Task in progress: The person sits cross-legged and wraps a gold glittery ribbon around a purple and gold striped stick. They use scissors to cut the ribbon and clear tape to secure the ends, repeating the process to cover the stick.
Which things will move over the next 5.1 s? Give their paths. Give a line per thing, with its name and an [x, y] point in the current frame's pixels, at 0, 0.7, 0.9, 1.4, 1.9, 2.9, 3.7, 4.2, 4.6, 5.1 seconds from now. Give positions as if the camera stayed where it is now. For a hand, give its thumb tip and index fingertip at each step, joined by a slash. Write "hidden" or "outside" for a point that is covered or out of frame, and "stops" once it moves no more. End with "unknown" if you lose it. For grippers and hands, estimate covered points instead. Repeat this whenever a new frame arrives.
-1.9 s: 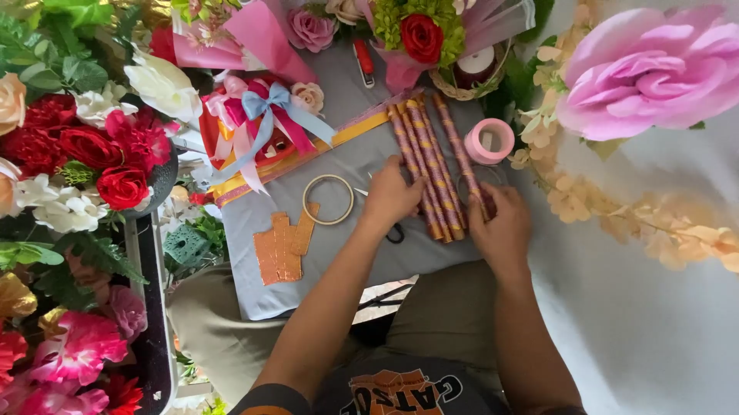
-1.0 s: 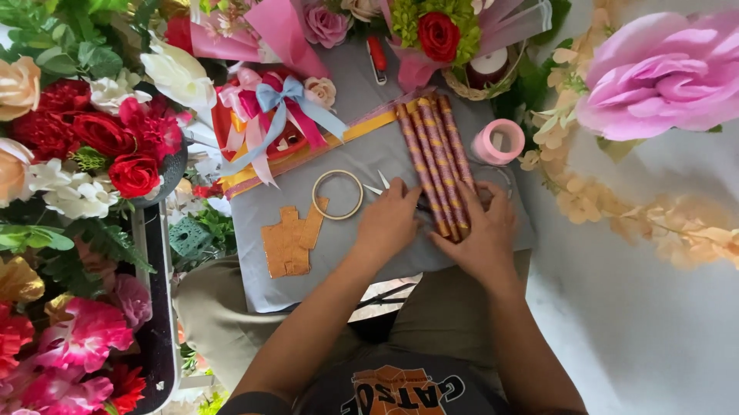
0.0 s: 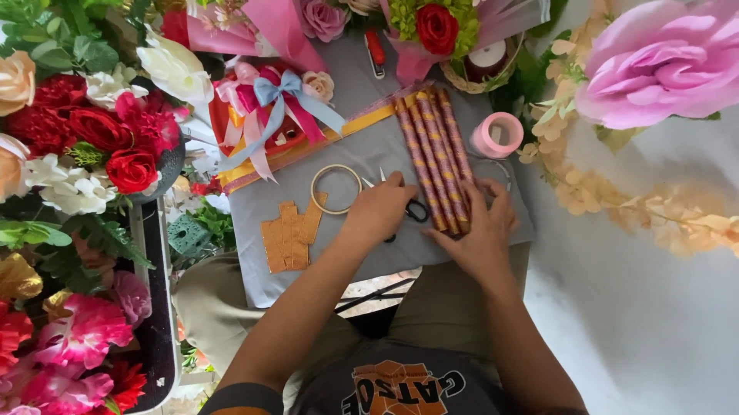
purple and gold striped stick: [436, 161] [436, 161] [436, 161] [453, 157] [294, 288] [251, 320] [252, 280] [270, 261] [267, 267] [256, 264]
gold glitter ribbon strip: [313, 218] [313, 218] [313, 218] [313, 218] [313, 218] [313, 216] [379, 259] [384, 251] [377, 255] [364, 245]
left hand: [396, 207]/[411, 200] [394, 218]/[405, 195] [396, 219]/[405, 196] [381, 230]/[381, 209] [341, 289]/[336, 278] [300, 292]/[302, 290] [320, 242]/[317, 260] [354, 243]/[334, 246] [347, 249]/[334, 251] [334, 243]/[325, 251]
right hand: [428, 233]/[462, 185] [496, 193]/[493, 190] [450, 201]/[465, 195] [481, 189]/[489, 185] [343, 292]/[341, 281] [314, 216]/[316, 221] [372, 247]/[375, 236] [383, 235]/[403, 211] [368, 238]/[388, 214] [365, 235]/[376, 209]

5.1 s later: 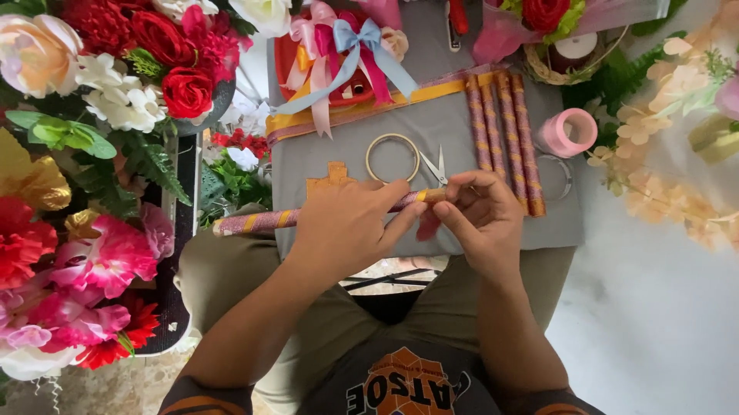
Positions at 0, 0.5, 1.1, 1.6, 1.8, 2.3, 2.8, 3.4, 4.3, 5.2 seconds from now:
purple and gold striped stick: [331, 212] [319, 202] [313, 194] [302, 193] [301, 194] [311, 198] [339, 203] [340, 200] [337, 189] [332, 184]
black-handled scissors: [440, 175] [440, 175] [440, 175] [440, 175] [440, 175] [440, 175] [440, 175] [440, 175] [446, 184] [472, 182]
thin roll of clear tape: [393, 159] [393, 159] [393, 159] [393, 159] [393, 159] [399, 154] [392, 160] [391, 158] [381, 142] [373, 136]
gold glitter ribbon strip: [431, 217] [415, 204] [412, 194] [397, 191] [395, 192] [405, 204] [427, 225] [428, 222] [424, 199] [413, 196]
left hand: [418, 205]/[395, 214] [407, 197]/[379, 203] [404, 186]/[373, 196] [389, 179]/[362, 192] [386, 183]/[361, 192] [400, 202]/[374, 202] [425, 221]/[394, 220] [420, 219]/[397, 219] [411, 196]/[388, 201] [397, 190]/[382, 195]
right hand: [436, 205]/[451, 181] [417, 196]/[423, 171] [441, 163]/[444, 149] [439, 180]/[443, 161] [439, 179]/[445, 162] [410, 171]/[411, 173] [440, 157]/[429, 136] [430, 148]/[428, 149] [442, 199]/[454, 184] [483, 196]/[487, 169]

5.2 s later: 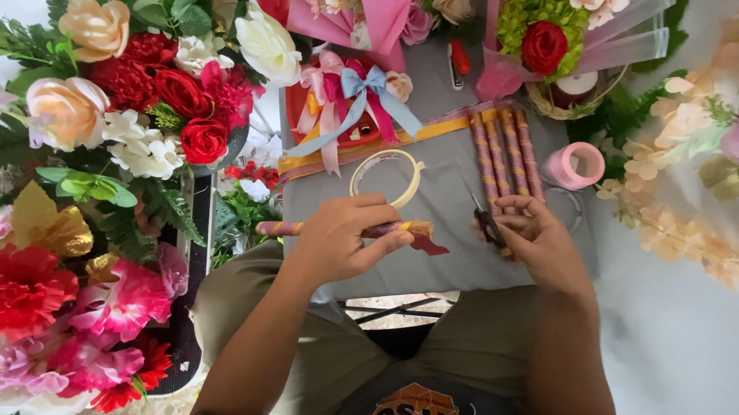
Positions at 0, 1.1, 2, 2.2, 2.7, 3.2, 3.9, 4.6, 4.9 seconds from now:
purple and gold striped stick: [345, 229] [356, 218] [360, 219] [360, 219] [359, 219] [351, 213] [357, 222] [333, 214] [330, 213]
black-handled scissors: [483, 217] [454, 160] [447, 159] [447, 160] [446, 161] [456, 154] [446, 189] stops
thin roll of clear tape: [385, 181] [391, 167] [395, 173] [395, 173] [394, 175] [385, 171] [397, 186] stops
gold glitter ribbon strip: [425, 240] [417, 240] [423, 244] [423, 243] [422, 244] [419, 232] [428, 245] [414, 203] [412, 207]
left hand: [409, 234]/[394, 238] [398, 231]/[400, 230] [404, 233]/[405, 231] [405, 233]/[406, 233] [403, 234]/[405, 233] [403, 221]/[392, 226] [428, 229]/[410, 228] [406, 201]/[381, 213] [407, 202]/[382, 212]
right hand: [495, 231]/[497, 204] [434, 228]/[436, 165] [435, 223]/[433, 170] [435, 223]/[433, 169] [438, 218]/[434, 171] [448, 205]/[450, 157] [453, 218]/[451, 183] [457, 207]/[450, 186] [423, 194]/[424, 191]

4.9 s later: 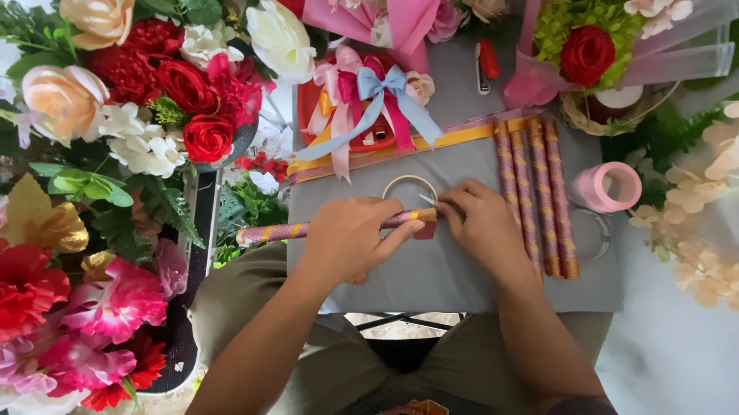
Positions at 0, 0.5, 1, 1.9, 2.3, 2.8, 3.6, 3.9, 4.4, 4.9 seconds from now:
right hand: [437, 206]/[438, 203] [438, 203]/[446, 206] [433, 222]/[446, 183] [436, 220]/[442, 183] [437, 220]/[447, 181] [442, 214]/[438, 206] [430, 216]/[424, 213] stops

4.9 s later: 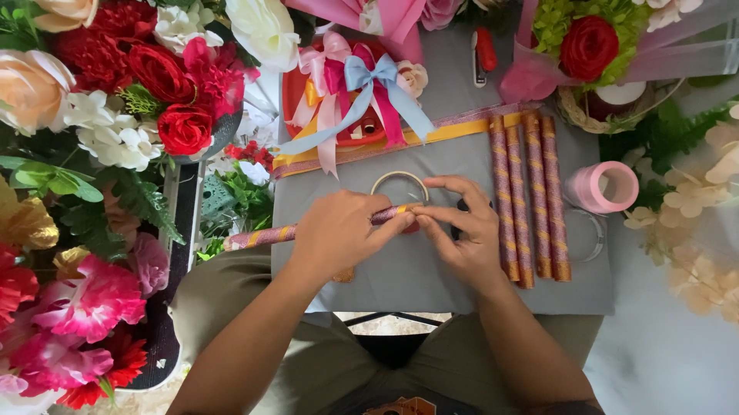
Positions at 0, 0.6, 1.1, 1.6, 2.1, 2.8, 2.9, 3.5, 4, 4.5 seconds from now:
purple and gold striped stick: [326, 226] [325, 230] [331, 231] [329, 235] [334, 238] [341, 235] [340, 233] [344, 229] [333, 219] [336, 225]
gold glitter ribbon strip: [411, 222] [415, 226] [424, 217] [426, 218] [440, 220] [443, 230] [442, 225] [442, 236] [431, 222] [435, 224]
left hand: [407, 213]/[383, 225] [412, 220]/[383, 225] [415, 223]/[390, 223] [421, 228]/[392, 227] [424, 233]/[399, 228] [437, 235]/[412, 223] [434, 232]/[408, 222] [414, 241]/[411, 211] [399, 214]/[398, 201] [409, 217]/[417, 201]
right hand: [418, 215]/[415, 208] [425, 213]/[419, 197] [431, 213]/[423, 198] [427, 213]/[426, 202] [436, 214]/[433, 210] [448, 207]/[440, 222] [447, 204]/[436, 220] [448, 198]/[441, 219] [424, 220]/[428, 234] [425, 217]/[431, 235]

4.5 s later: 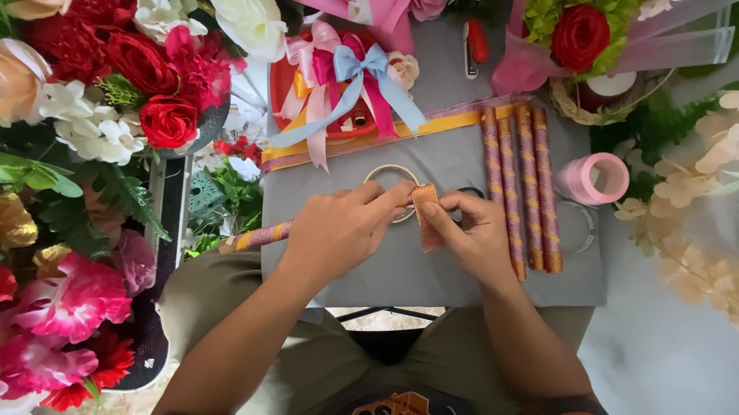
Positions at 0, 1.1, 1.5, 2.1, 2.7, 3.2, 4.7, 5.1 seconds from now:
purple and gold striped stick: [327, 219] [344, 216] stops
left hand: [401, 210]/[409, 194] [412, 223]/[424, 193] [392, 207]/[428, 193] [392, 204]/[420, 186] [408, 208]/[411, 185] [409, 211]/[409, 185] [401, 209]/[406, 190] [401, 213]/[403, 186]
right hand: [417, 210]/[423, 228] [424, 204]/[422, 190] [421, 203]/[416, 191] [427, 205]/[429, 230] stops

